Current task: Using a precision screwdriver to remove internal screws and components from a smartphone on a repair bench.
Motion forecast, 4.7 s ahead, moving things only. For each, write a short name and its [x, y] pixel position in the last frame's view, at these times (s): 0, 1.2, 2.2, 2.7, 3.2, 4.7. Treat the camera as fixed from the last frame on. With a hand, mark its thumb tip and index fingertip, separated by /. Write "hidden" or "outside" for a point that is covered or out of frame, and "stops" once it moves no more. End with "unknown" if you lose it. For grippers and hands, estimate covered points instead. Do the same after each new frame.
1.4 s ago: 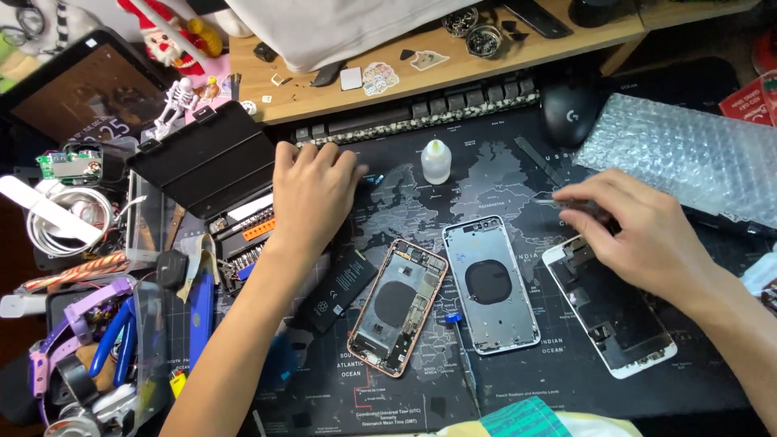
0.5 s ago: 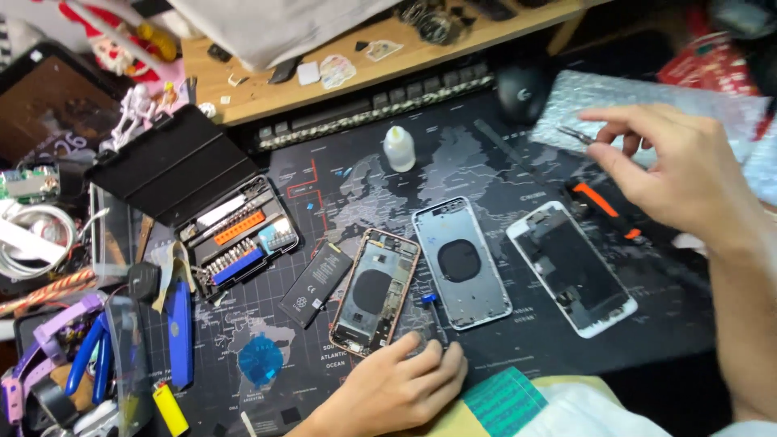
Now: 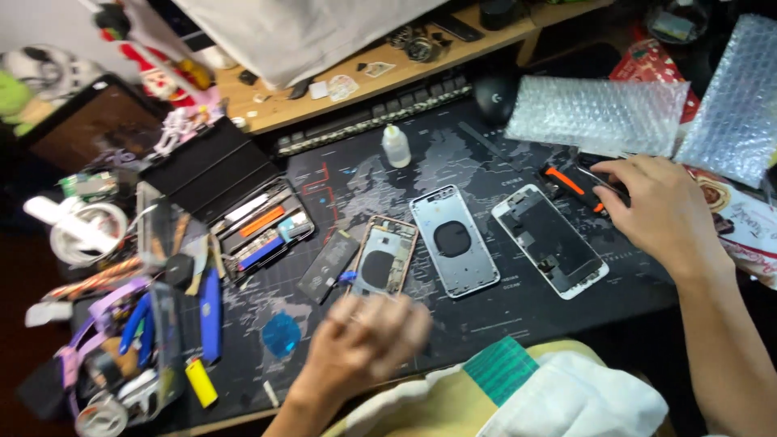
orange and black precision screwdriver: [571, 186] [550, 166] [547, 169] [510, 189] [469, 254] [491, 252]
slim screwdriver with blue cap: [364, 286] hidden [305, 326] stops
left hand: [417, 325]/[423, 312] [318, 299]/[314, 289] [398, 274]/[392, 260] [424, 251]/[415, 235] [461, 283]/[436, 280] [457, 272]/[447, 274]
right hand: [600, 189]/[599, 167] [536, 178]/[557, 165] [548, 178]/[552, 159] [496, 208]/[491, 188] [474, 262]/[473, 250] [487, 239]/[487, 254]

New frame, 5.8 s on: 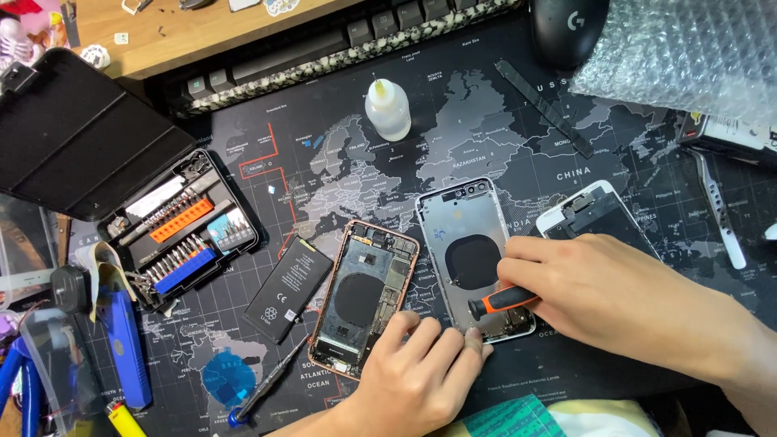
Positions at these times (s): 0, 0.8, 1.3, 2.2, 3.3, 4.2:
orange and black precision screwdriver: [510, 299] [519, 285] [518, 287] [525, 282] [668, 355] [566, 270]
left hand: [489, 344]/[468, 342] [496, 348]/[525, 322] [497, 347]/[526, 321] [493, 350]/[524, 324] [507, 373]/[485, 373] [497, 416]/[476, 410]
right hand: [547, 293]/[539, 301] [524, 291]/[518, 293] [530, 293]/[520, 292] [524, 297]/[521, 297] [594, 370]/[579, 353] [623, 205]/[515, 269]

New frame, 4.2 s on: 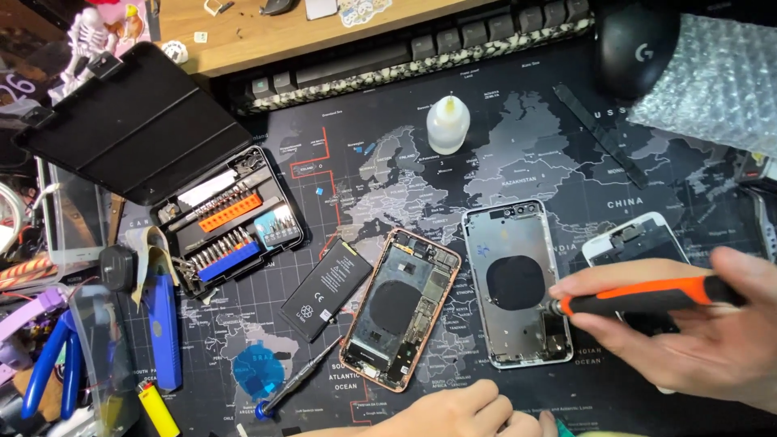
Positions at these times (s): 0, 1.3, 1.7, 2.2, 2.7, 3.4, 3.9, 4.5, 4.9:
orange and black precision screwdriver: [637, 296] [595, 313] [626, 350] [625, 380] [624, 382] [645, 370] [674, 335] [643, 330] [636, 320]
left hand: [529, 435]/[505, 427] [506, 351]/[499, 347] [514, 352]/[503, 350] [522, 362]/[507, 355] [527, 366]/[509, 358] [543, 399]/[507, 342] [568, 390]/[561, 331] [560, 365]/[553, 319] [561, 365]/[555, 318]
right hand: [709, 237]/[579, 290] [548, 358]/[643, 279] [695, 310]/[571, 339] [668, 356]/[561, 365] [670, 358]/[563, 363] [661, 363]/[580, 348] [620, 340]/[624, 307] [614, 336]/[612, 316] [593, 331]/[650, 322]

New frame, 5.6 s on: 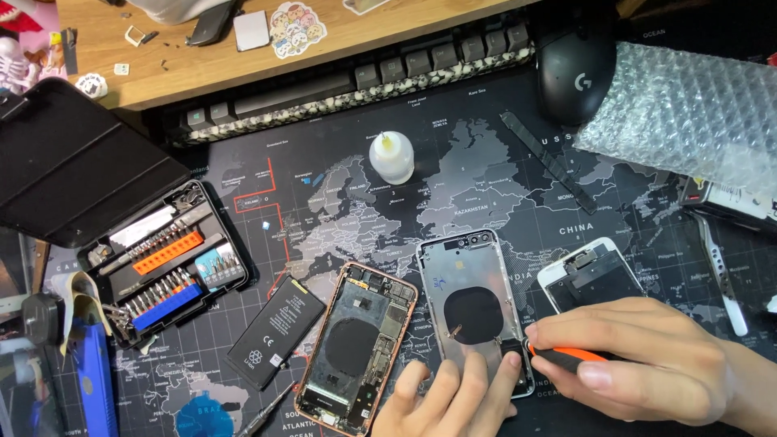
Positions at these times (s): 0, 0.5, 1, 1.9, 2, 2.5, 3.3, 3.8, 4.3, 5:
orange and black precision screwdriver: [567, 359] [574, 408] [576, 412] [569, 422] [574, 434] [577, 419] [631, 370] [547, 383] [532, 369] [583, 374]
left hand: [518, 402]/[512, 353] [515, 398]/[514, 353] [520, 410]/[516, 360] [518, 414]/[515, 358] [515, 412]/[514, 359] [520, 409]/[517, 359] [481, 421]/[460, 381] [408, 336]/[403, 329] [418, 338]/[419, 326] [457, 369]/[452, 364]
right hand: [539, 376]/[577, 357] outside/[545, 378] outside outside/[552, 430] outside outside [643, 403]/[614, 349] [546, 407]/[572, 403] [534, 389]/[572, 397] [587, 385]/[564, 354]

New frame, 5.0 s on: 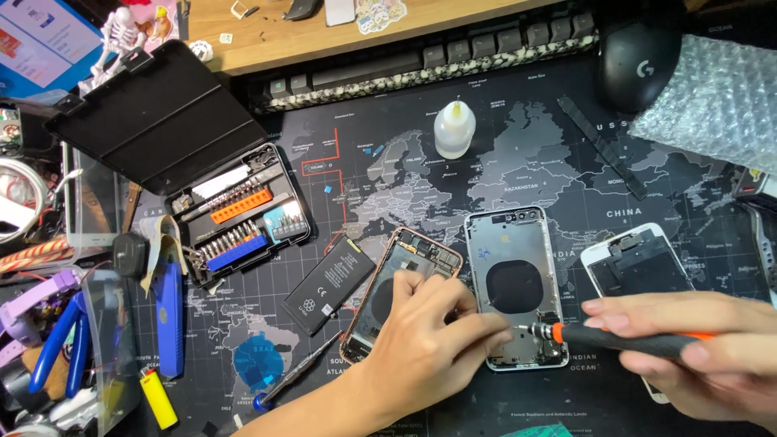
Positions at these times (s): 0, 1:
orange and black precision screwdriver: [631, 341] [632, 392]
left hand: [506, 327]/[503, 321] [536, 380]/[532, 367]
right hand: [635, 352]/[614, 322] [669, 421]/[638, 378]

